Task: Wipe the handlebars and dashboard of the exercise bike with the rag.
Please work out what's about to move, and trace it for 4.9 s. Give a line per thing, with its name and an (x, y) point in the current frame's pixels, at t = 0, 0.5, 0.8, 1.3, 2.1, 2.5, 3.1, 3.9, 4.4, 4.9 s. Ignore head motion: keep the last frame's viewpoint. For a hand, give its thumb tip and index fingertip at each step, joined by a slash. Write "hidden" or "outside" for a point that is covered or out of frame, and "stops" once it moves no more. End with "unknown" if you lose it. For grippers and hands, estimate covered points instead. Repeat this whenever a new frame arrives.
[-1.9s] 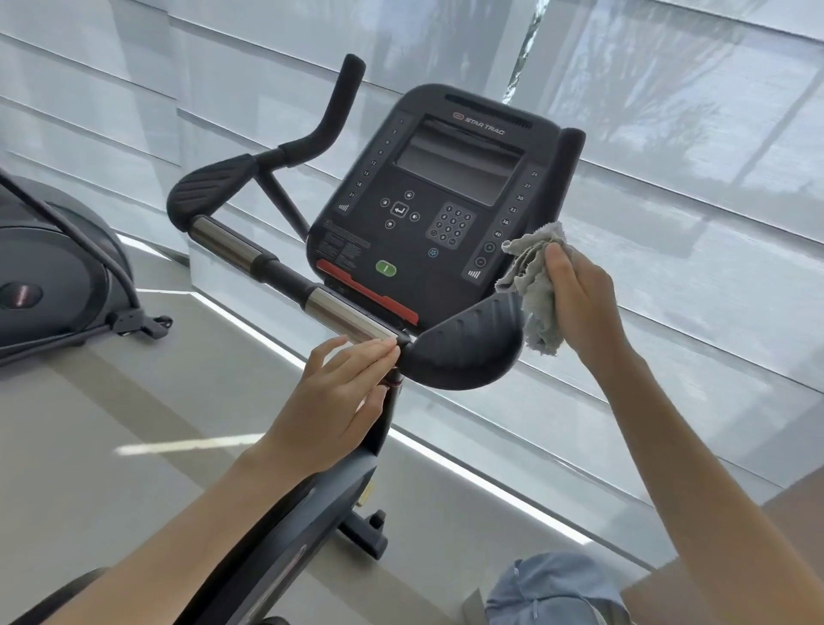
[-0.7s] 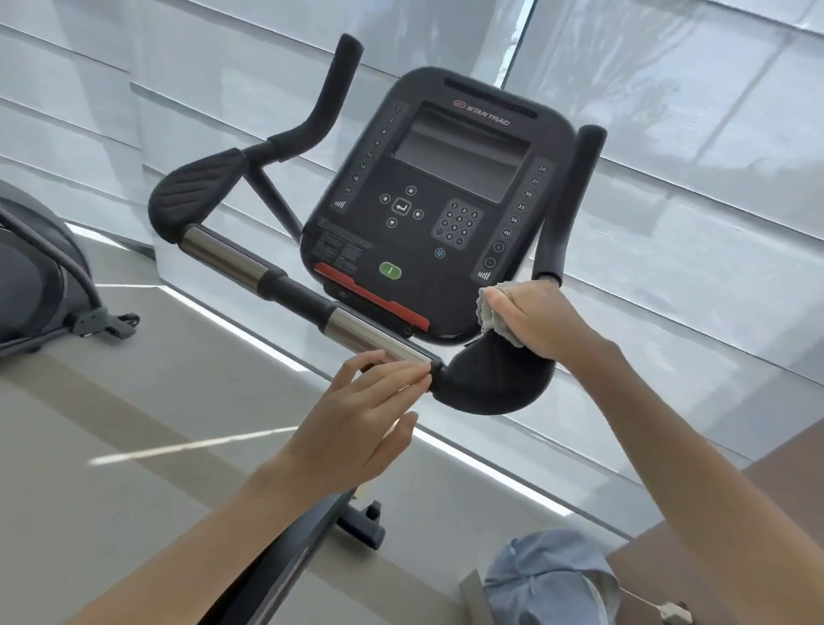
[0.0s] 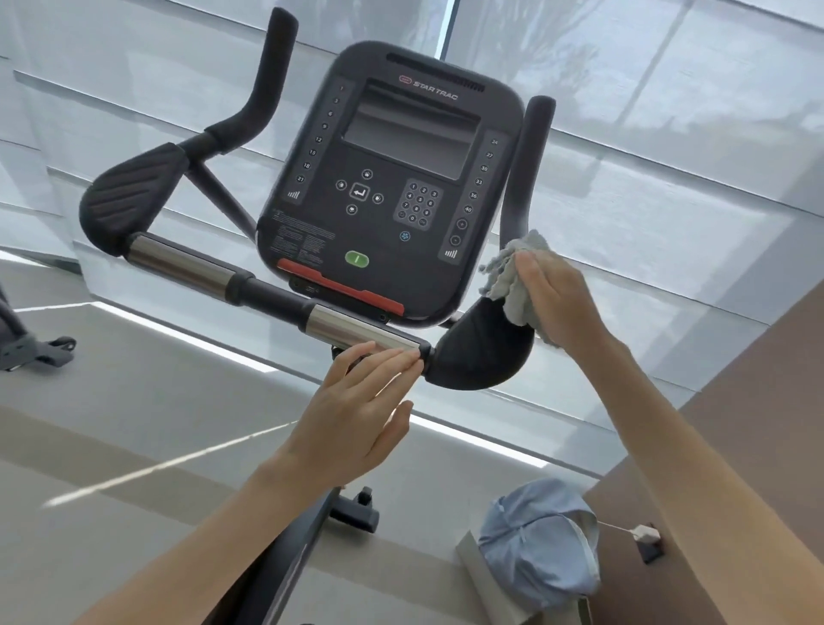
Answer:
grey-green cleaning rag: (518, 281) (476, 363) (571, 349) (521, 333) (464, 383) (393, 329) (339, 333) (340, 334) (339, 339) (373, 357)
left hand: (410, 394)/(418, 366) (412, 400)/(417, 364) (417, 404)/(416, 366) (414, 403)/(417, 365) (320, 362)/(342, 324) (271, 351)/(273, 304) (262, 342)/(273, 305) (257, 352)/(275, 307) (247, 358)/(275, 307) (242, 352)/(273, 307)
right hand: (525, 253)/(498, 288) (477, 375)/(450, 364) (610, 328)/(572, 345) (548, 320)/(511, 319) (426, 370)/(443, 346) (393, 312)/(399, 296) (304, 287)/(317, 304) (341, 357)/(362, 305) (273, 312)/(295, 310) (341, 339)/(373, 325)

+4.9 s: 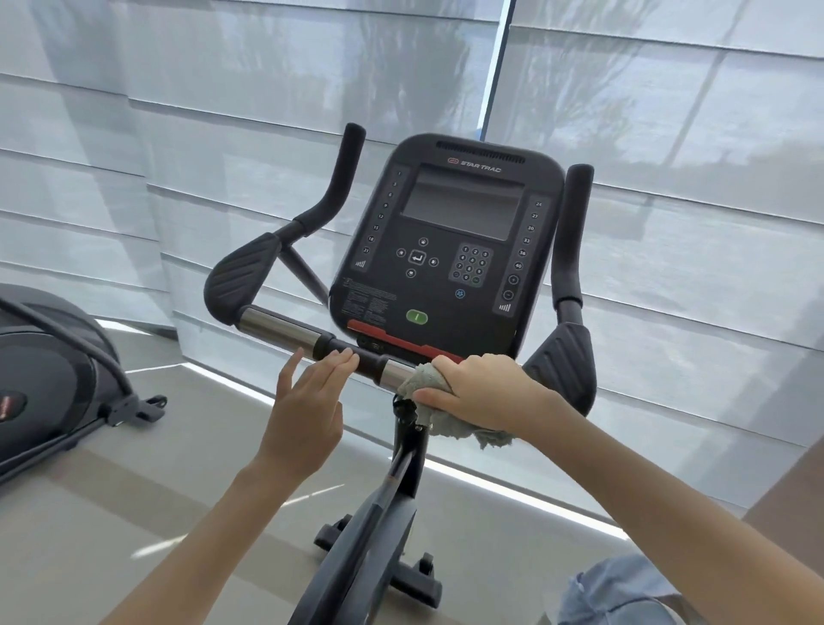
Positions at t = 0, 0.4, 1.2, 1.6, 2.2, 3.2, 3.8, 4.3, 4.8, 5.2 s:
grey-green cleaning rag: (440, 407) (428, 395) (418, 395) (428, 396) (352, 383) (430, 393) (393, 384) (451, 403) (409, 393) (395, 385)
left hand: (325, 404)/(351, 363) (328, 401)/(350, 361) (337, 407)/(353, 363) (339, 403)/(351, 361) (291, 387)/(302, 342) (332, 405)/(339, 358) (320, 404)/(339, 355) stops
right hand: (411, 390)/(438, 377) (406, 400)/(422, 354) (368, 372)/(383, 367) (414, 410)/(422, 361) (308, 362)/(337, 338) (419, 412)/(435, 368) (342, 367)/(358, 365) (400, 367)/(420, 380) (381, 384)/(410, 367) (345, 366)/(361, 360)

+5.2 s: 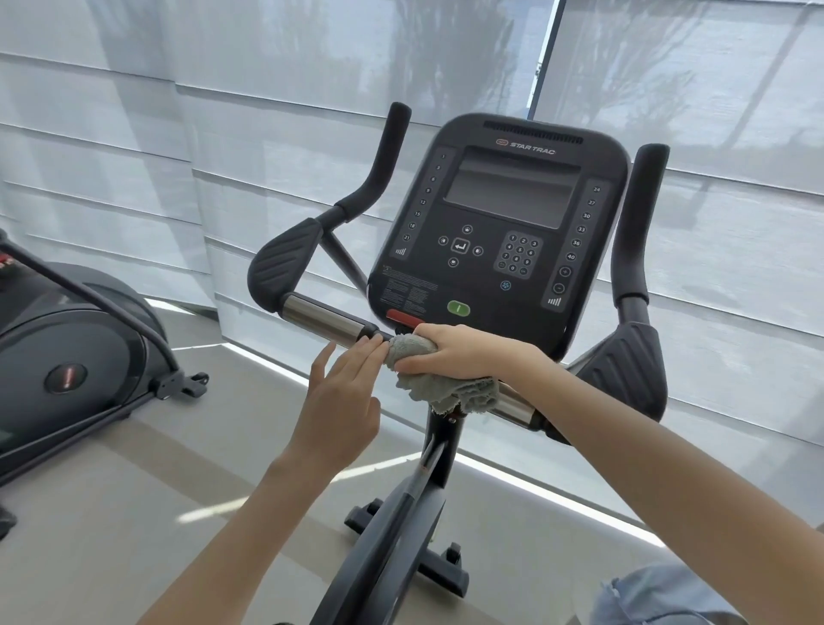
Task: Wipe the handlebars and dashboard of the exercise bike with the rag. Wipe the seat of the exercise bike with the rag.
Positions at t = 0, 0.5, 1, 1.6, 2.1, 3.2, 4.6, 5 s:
grey-green cleaning rag: (440, 381) (467, 388) (564, 577) outside outside outside outside outside
left hand: (364, 402)/(384, 348) (376, 397)/(387, 337) (386, 591)/(403, 506) outside unknown
right hand: (390, 360)/(405, 354) (464, 399)/(473, 353) (548, 556)/(511, 475) outside outside outside outside outside

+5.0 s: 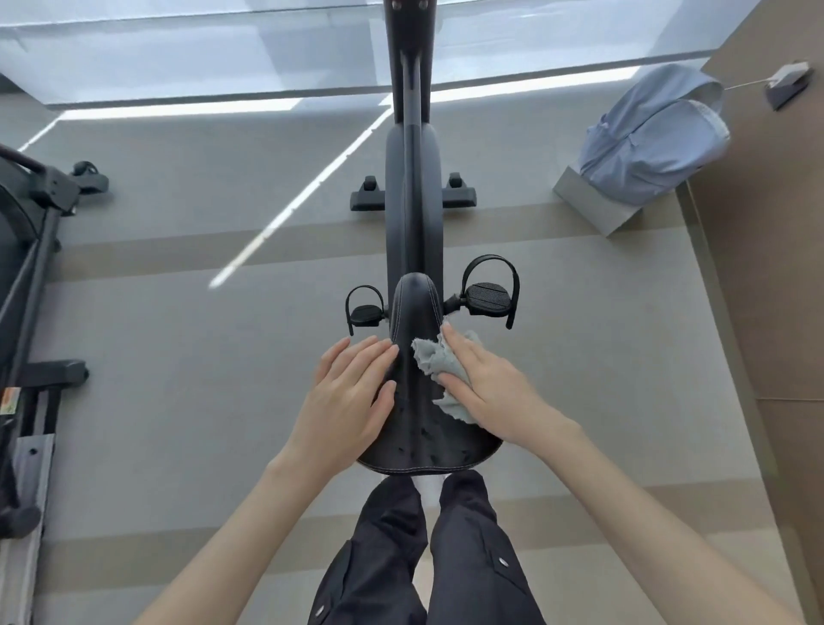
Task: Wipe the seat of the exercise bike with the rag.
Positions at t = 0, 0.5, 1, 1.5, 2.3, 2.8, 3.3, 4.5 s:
grey-green cleaning rag: (445, 371) (422, 328) (411, 307) (468, 392) (422, 334) (456, 392) (416, 318) (414, 315)
left hand: (389, 375)/(390, 349) (399, 386)/(399, 358) (383, 390)/(379, 360) (412, 401)/(404, 373) (386, 399)/(376, 368) (403, 398)/(395, 371) (386, 414)/(377, 383) (383, 402)/(375, 374)
right hand: (440, 372)/(443, 321) (410, 331)/(417, 283) (405, 304)/(407, 261) (464, 419)/(457, 364) (415, 347)/(409, 299) (444, 392)/(440, 339) (389, 281)/(382, 282) (388, 281)/(397, 296)

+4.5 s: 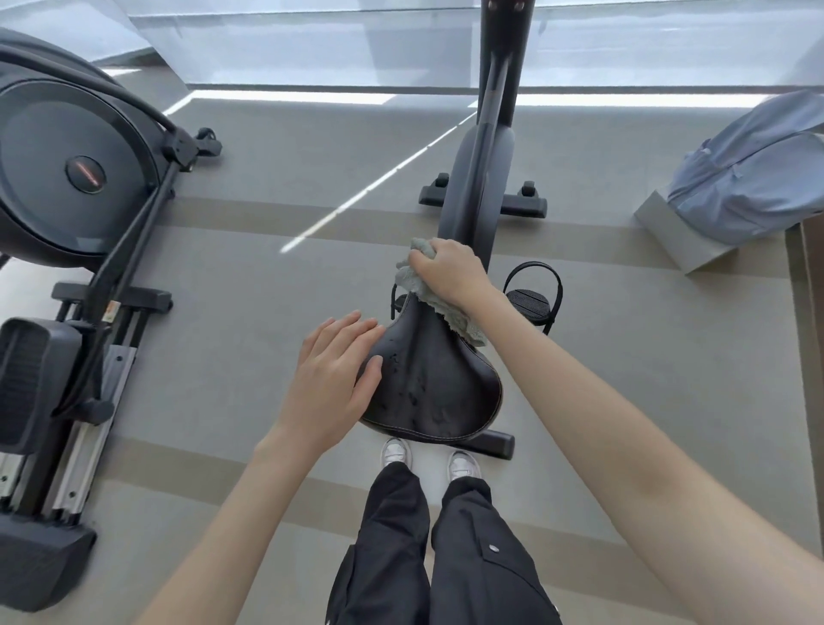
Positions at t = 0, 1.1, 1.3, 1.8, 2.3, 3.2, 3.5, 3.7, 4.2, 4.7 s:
grey-green cleaning rag: (433, 291) (449, 329) (467, 359) (469, 408) (478, 348) (406, 376) (451, 382) (385, 363) (373, 372) (404, 357)
left hand: (375, 354)/(378, 331) (377, 323)/(391, 306) (374, 325)/(393, 313) (405, 322)/(427, 310) (402, 320)/(427, 311) (392, 297)/(423, 308) (387, 294)/(423, 309) (382, 288)/(421, 302) (382, 285)/(420, 292) (377, 289)/(412, 294)
right hand: (414, 254)/(421, 271) (426, 282)/(462, 266) (444, 322)/(450, 322) (481, 368)/(490, 360) (475, 328)/(496, 328) (391, 371)/(427, 377) (447, 354)/(481, 358) (359, 334)/(389, 329) (361, 356)/(395, 358) (387, 327)/(423, 352)

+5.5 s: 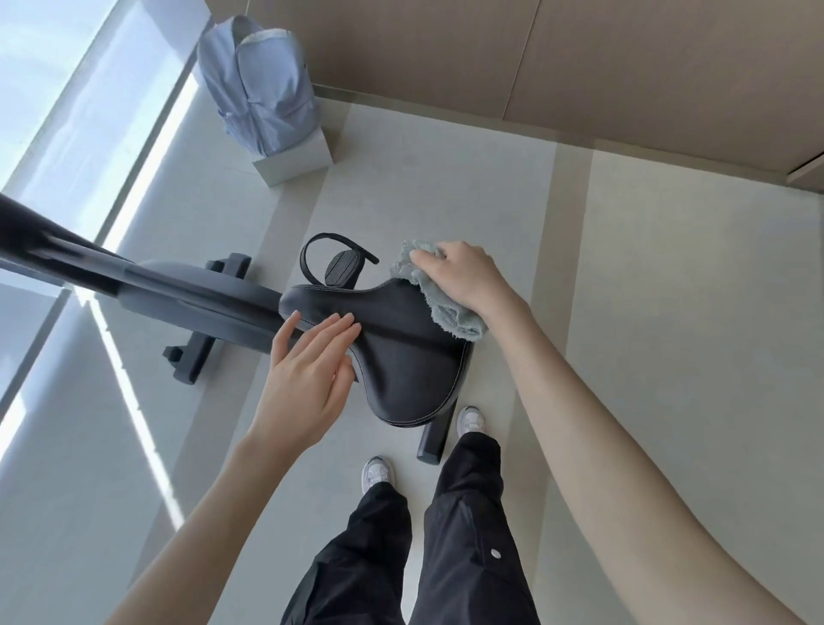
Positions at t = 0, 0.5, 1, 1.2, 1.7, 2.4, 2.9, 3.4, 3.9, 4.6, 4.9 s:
grey-green cleaning rag: (438, 291) (426, 316) (453, 309) (448, 354) (380, 355) (377, 386) (320, 309) (373, 375) (386, 399) (406, 332) (388, 411)
left hand: (344, 352)/(354, 329) (351, 326)/(352, 331) (339, 334)/(349, 330) (313, 338)/(330, 324) (288, 339)/(311, 307) (275, 351)/(291, 310) (259, 356)/(265, 318) (287, 360)/(294, 329) (300, 361)/(311, 319) (300, 364)/(313, 321) (306, 362)/(317, 323)
right hand: (420, 250)/(442, 276) (408, 281)/(411, 267) (456, 266)/(449, 277) (460, 320)/(470, 297) (352, 369)/(384, 326) (359, 407)/(383, 339) (282, 317)/(300, 278) (358, 399)/(351, 350) (378, 416)/(375, 369) (384, 306)/(398, 271) (380, 422)/(389, 377)

